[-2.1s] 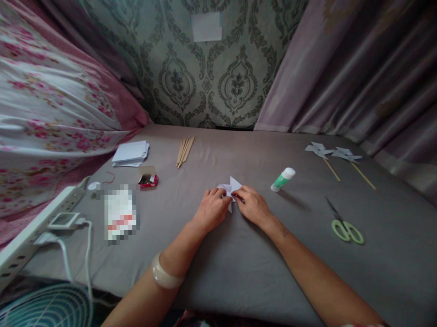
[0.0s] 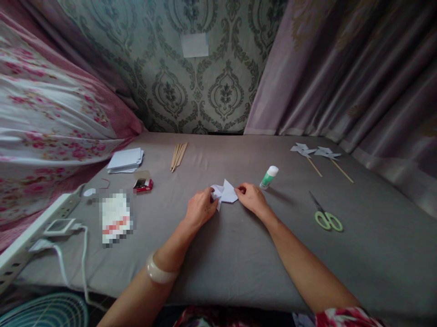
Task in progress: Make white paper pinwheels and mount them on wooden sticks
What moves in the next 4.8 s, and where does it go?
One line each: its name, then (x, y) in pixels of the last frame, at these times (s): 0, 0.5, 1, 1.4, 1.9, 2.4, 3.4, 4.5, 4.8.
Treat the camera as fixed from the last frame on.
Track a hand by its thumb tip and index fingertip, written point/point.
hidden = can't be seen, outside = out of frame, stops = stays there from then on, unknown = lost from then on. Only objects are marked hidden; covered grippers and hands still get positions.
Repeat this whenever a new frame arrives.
green and white glue stick: (269, 177) (269, 177) (269, 177) (269, 177) (269, 177) (269, 177) (269, 177) (259, 171) (238, 185)
left hand: (216, 199)/(215, 193) (212, 189)/(214, 178) (214, 197)/(219, 195) (215, 198)/(219, 196) (217, 200)/(221, 199) (217, 201)/(223, 200) (224, 199)/(226, 200) stops
right hand: (237, 189)/(236, 191) (238, 201)/(242, 211) (245, 193)/(237, 186) (242, 200)/(240, 200) (232, 206)/(231, 203) (231, 203)/(229, 207) (232, 198)/(231, 202) (257, 181)/(257, 173) (246, 186)/(237, 182)

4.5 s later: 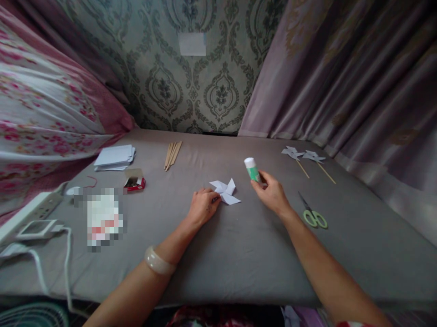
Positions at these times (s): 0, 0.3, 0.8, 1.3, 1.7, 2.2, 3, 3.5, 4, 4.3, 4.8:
green and white glue stick: (253, 172) (234, 185) (227, 188) (225, 186) (226, 185) (237, 187) (260, 181) stops
right hand: (251, 181)/(251, 174) (241, 186)/(233, 182) (233, 185)/(226, 189) (230, 182)/(225, 184) (230, 184)/(227, 183) (243, 186)/(242, 181) (252, 187)/(255, 185) (249, 198)/(249, 198) (224, 200)/(222, 202) (224, 197)/(223, 199) (224, 197)/(224, 198)

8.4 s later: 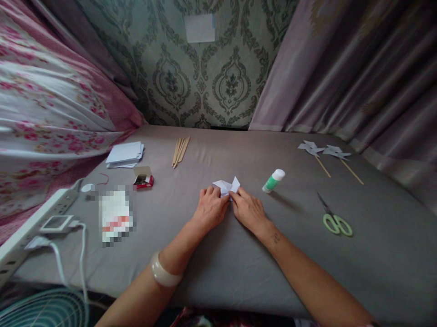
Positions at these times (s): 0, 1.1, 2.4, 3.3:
left hand: (229, 202)/(229, 200) (228, 201)/(229, 201) (189, 174)/(192, 175) (147, 179)/(142, 181)
right hand: (233, 198)/(229, 193) (233, 192)/(229, 194) (233, 201)/(231, 199) (226, 227)/(228, 227)

